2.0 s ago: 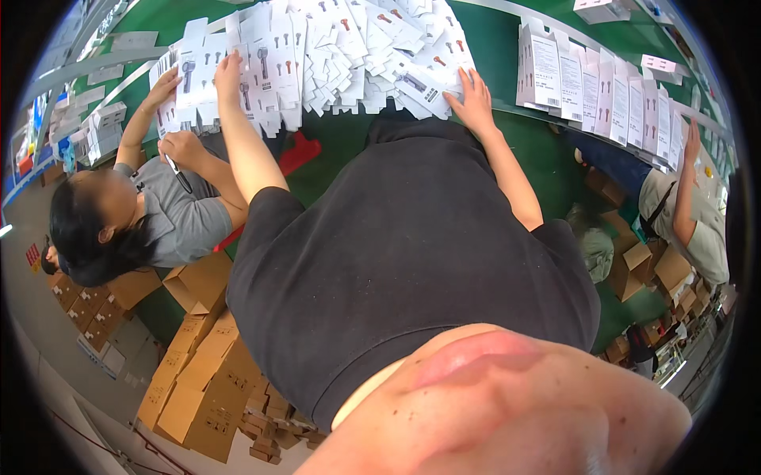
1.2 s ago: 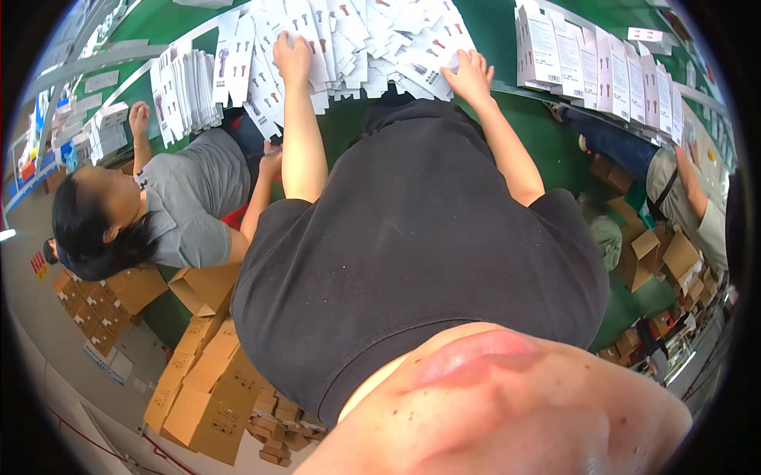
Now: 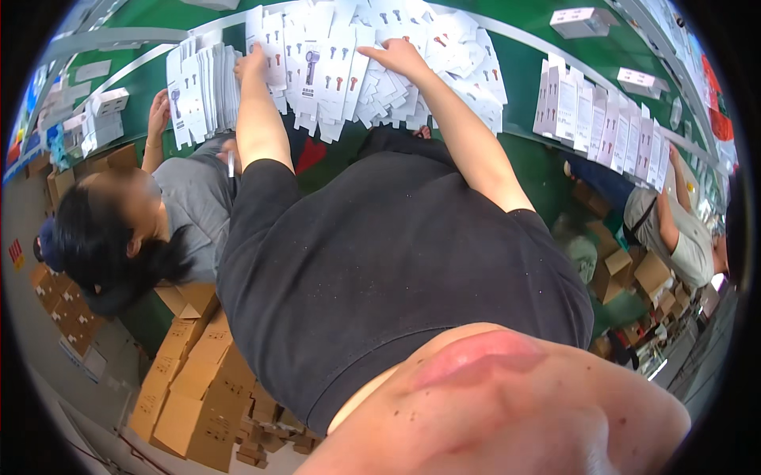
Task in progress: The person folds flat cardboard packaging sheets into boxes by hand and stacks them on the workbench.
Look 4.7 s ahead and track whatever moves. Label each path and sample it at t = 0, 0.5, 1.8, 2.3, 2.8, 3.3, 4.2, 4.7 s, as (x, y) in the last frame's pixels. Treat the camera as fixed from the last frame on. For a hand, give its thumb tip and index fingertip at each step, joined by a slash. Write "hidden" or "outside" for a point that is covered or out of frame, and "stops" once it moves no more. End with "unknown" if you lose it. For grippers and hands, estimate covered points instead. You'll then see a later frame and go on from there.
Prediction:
bunch of flat white printed packaging sheets: (313, 67) (331, 83) (355, 107) (391, 108) (444, 115) (426, 127) (422, 104) (387, 71)
left hand: (257, 43)/(245, 55) (293, 44)/(279, 63) (313, 72)/(313, 65) (375, 137)/(362, 100) (437, 143)/(414, 107) (431, 160)/(402, 132) (423, 119)/(392, 92) (398, 83)/(361, 68)
right hand: (356, 51)/(383, 53) (345, 57)/(371, 65) (373, 42)/(370, 38) (423, 133)/(423, 123) (616, 257)/(577, 197) (629, 336)/(578, 340) (611, 283)/(590, 264) (604, 232)/(608, 206)

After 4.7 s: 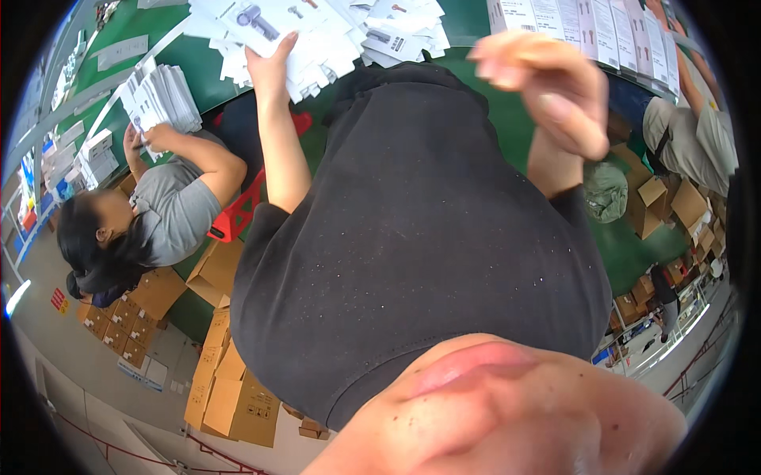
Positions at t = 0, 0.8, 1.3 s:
left hand: (295, 37)/(265, 37) (330, 52)/(308, 19) (320, 61)/(316, 26)
right hand: (550, 120)/(515, 65) (67, 275)/(81, 240) (652, 348)/(648, 342)

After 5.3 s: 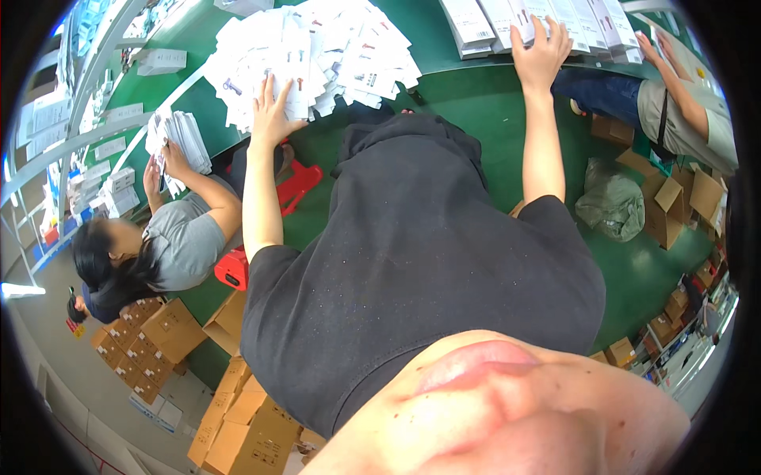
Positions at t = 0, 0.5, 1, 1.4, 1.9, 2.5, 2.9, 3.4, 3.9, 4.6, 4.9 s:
white printed cardboard box: (537, 21) outside stops
white printed cardboard box: hidden (280, 71) (293, 32) (348, 52) (340, 50) (360, 45) (372, 44) (371, 46) (503, 2) (489, 1) (489, 1)
white printed cardboard box: hidden hidden hidden hidden hidden hidden hidden hidden (275, 72) (325, 39) (329, 44)
left hand: (299, 119)/(287, 77) (292, 116)/(295, 90) (272, 82)/(266, 63) (335, 89)/(325, 49) (329, 67)/(319, 30) (353, 44)/(352, 2) (367, 42)/(372, 11) (377, 73)/(372, 36) (292, 116)/(290, 86) (317, 93)/(312, 64) (320, 85)/(319, 57)
right hand: (514, 27)/(528, 17) (388, 74)/(387, 67) (346, 73)/(333, 49) (367, 79)/(332, 24) (361, 73)/(339, 18) (393, 32)/(377, 8) (393, 32)/(380, 5) (380, 56)/(377, 18) (495, 33)/(504, 16) (342, 67)/(327, 7) (350, 74)/(326, 9)

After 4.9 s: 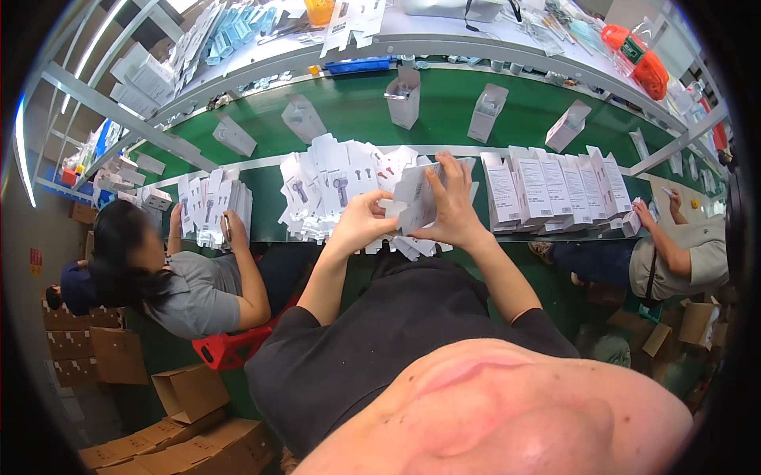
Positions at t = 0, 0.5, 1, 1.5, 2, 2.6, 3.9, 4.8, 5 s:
white printed cardboard box: (419, 197) (421, 217) (445, 194) (460, 205) (457, 215) (509, 192) (514, 196) stops
white printed cardboard box: hidden hidden hidden hidden hidden (348, 196) (408, 202) (455, 204) (457, 204)
left hand: (394, 226)/(398, 203) (415, 223)/(417, 195) (440, 223)/(444, 175) (446, 198)/(449, 172) (440, 228)/(443, 197) (344, 240)/(350, 218) (394, 210)/(389, 180) (443, 208)/(457, 196) (443, 215)/(452, 202)
right hand: (413, 225)/(423, 168) (415, 235)/(428, 179) (451, 211)/(456, 167) (461, 202)/(462, 174) (446, 219)/(455, 189) (487, 211)/(500, 198) (414, 240)/(427, 186) (463, 204)/(459, 179) (461, 209)/(459, 178)

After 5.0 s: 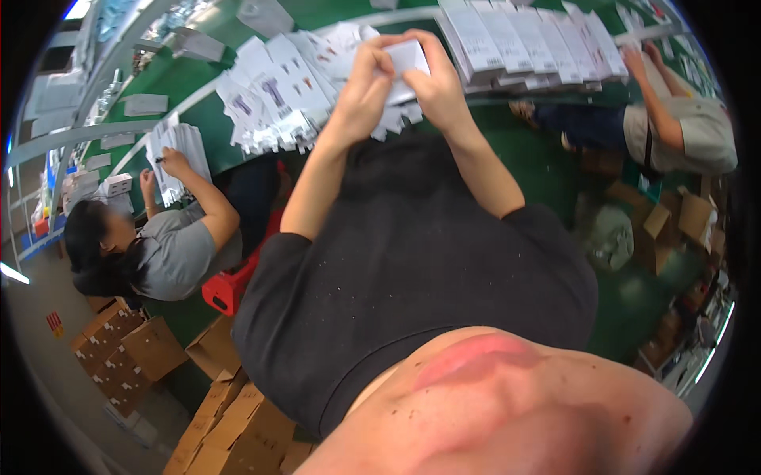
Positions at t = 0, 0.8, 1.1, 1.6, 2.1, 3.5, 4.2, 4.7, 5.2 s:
white printed cardboard box: (404, 65) (388, 90) (393, 92) (389, 91) (480, 28) (475, 36) stops
white printed cardboard box: hidden hidden hidden hidden hidden (341, 70) (365, 68) (375, 78) (374, 61)
left hand: (390, 82)/(399, 65) (390, 115)/(372, 62) (399, 113)/(387, 59) (397, 117)/(376, 59) (339, 115)/(320, 75) (341, 89)/(320, 41) (367, 67)/(368, 39) (373, 83)/(380, 74) (372, 104)/(356, 67)
right hand: (412, 71)/(402, 37) (390, 100)/(390, 55) (397, 99)/(401, 56) (395, 104)/(397, 68) (484, 60)/(507, 32) (364, 106)/(363, 35) (394, 64)/(378, 37) (395, 79)/(378, 47) (407, 83)/(410, 50)

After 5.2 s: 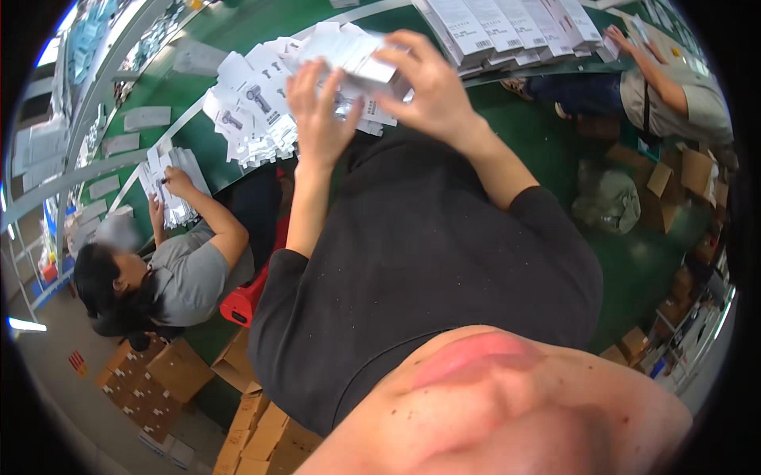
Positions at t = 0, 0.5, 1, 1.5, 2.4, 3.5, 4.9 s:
white printed cardboard box: (354, 59) (545, 4) (548, 11) stops
white printed cardboard box: hidden (280, 92) (310, 69) (341, 94) (363, 82) (367, 61) (551, 1)
left hand: (358, 102)/(336, 66) (302, 141)/(300, 112) (293, 118)/(286, 92) (332, 115)/(327, 86) (365, 74)/(349, 39) (341, 111)/(321, 80) (330, 116)/(330, 81)
right hand: (392, 77)/(390, 42) (530, 33)/(541, 24) (358, 106)/(350, 71) (363, 124)/(342, 61) (377, 70)/(364, 43) (418, 79)/(419, 45) (356, 117)/(341, 44)

